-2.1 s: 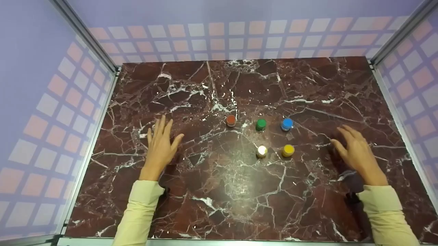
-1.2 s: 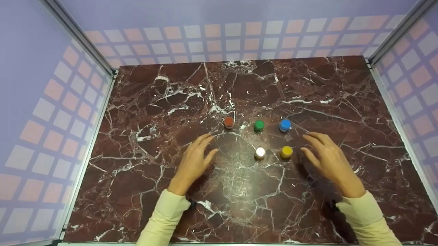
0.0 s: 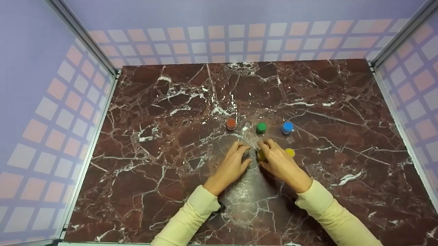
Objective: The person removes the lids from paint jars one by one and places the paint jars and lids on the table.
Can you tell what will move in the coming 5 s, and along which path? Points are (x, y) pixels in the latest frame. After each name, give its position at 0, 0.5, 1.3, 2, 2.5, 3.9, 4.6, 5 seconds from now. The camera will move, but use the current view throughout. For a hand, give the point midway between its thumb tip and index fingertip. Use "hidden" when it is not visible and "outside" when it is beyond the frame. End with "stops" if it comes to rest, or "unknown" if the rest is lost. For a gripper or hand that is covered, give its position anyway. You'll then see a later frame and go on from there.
yellow paint jar: (261, 156) (253, 155) (241, 154) (229, 158) (222, 159) (219, 158) hidden hidden
yellow jar lid: (261, 153) (254, 153) (242, 152) (230, 155) (222, 156) (219, 155) hidden hidden
left hand: (248, 150) (246, 150) (235, 149) (222, 152) (216, 153) (219, 156) stops
right hand: (256, 150) (253, 153) (239, 152) (227, 154) (220, 156) stops

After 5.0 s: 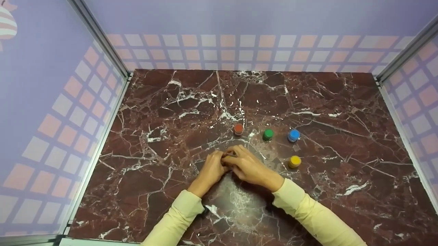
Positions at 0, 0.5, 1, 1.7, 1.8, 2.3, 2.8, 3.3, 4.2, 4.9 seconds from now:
right hand: (226, 159) (227, 154) (226, 157) (224, 161) (223, 162) (224, 162) (229, 149) (226, 154) (224, 159) (224, 161)

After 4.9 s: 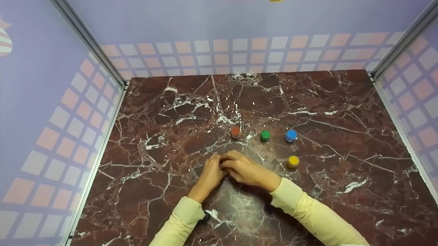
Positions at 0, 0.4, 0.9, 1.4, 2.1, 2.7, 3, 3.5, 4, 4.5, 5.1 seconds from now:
right hand: (222, 165) (226, 150) (223, 156) (223, 160) (222, 163) (221, 166) (223, 158) (224, 154) (223, 160) (223, 163) (221, 166)

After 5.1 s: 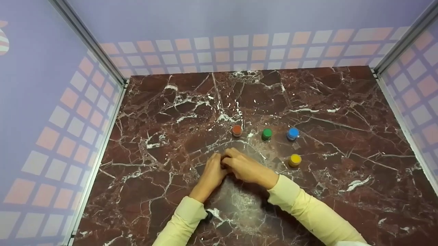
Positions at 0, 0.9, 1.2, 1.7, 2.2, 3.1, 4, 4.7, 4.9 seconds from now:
yellow paint jar: hidden (227, 164) hidden hidden hidden hidden (229, 164) (222, 159) (216, 156)
yellow jar lid: hidden (229, 162) hidden hidden hidden hidden (242, 166) (242, 172) (240, 171)
left hand: (226, 163) (227, 162) (224, 161) (222, 161) (222, 162) (226, 163) (227, 162) (222, 158) (217, 155)
right hand: (223, 165) (230, 147) (226, 153) (224, 158) (225, 159) (228, 159) (239, 164) (239, 168) (238, 168)

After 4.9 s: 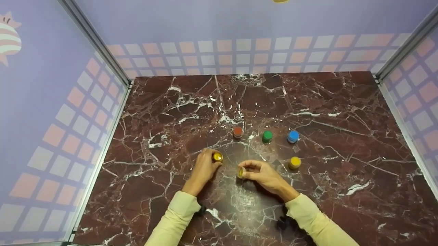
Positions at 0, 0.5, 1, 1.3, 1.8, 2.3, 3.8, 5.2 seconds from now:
yellow paint jar: (217, 157) (202, 147) (197, 138) (196, 135) stops
yellow jar lid: (240, 172) (238, 173) (237, 173) (234, 173) (226, 173) (216, 153) (208, 136) (208, 135)
left hand: (217, 156) (203, 145) (198, 137) (196, 133) (195, 133) (195, 132) (195, 132) (190, 132)
right hand: (238, 169) (235, 168) (233, 168) (231, 170) (222, 170) (212, 151) (205, 134) (225, 142)

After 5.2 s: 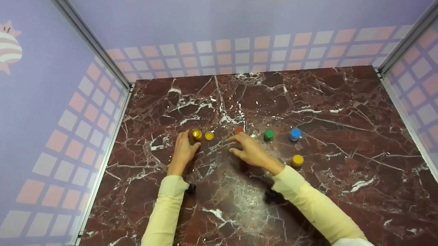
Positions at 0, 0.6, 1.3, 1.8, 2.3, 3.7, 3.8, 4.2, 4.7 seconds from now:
yellow paint jar with yellow lid: (297, 161) (297, 161) (297, 161) (295, 161) (282, 163) (254, 164) (254, 163) (253, 164) hidden
left hand: (192, 133) (205, 132) (254, 154) (267, 162) (267, 163) (252, 165) stops
right hand: (227, 142) (273, 144) (290, 155) (291, 157) (279, 161) (250, 160) stops

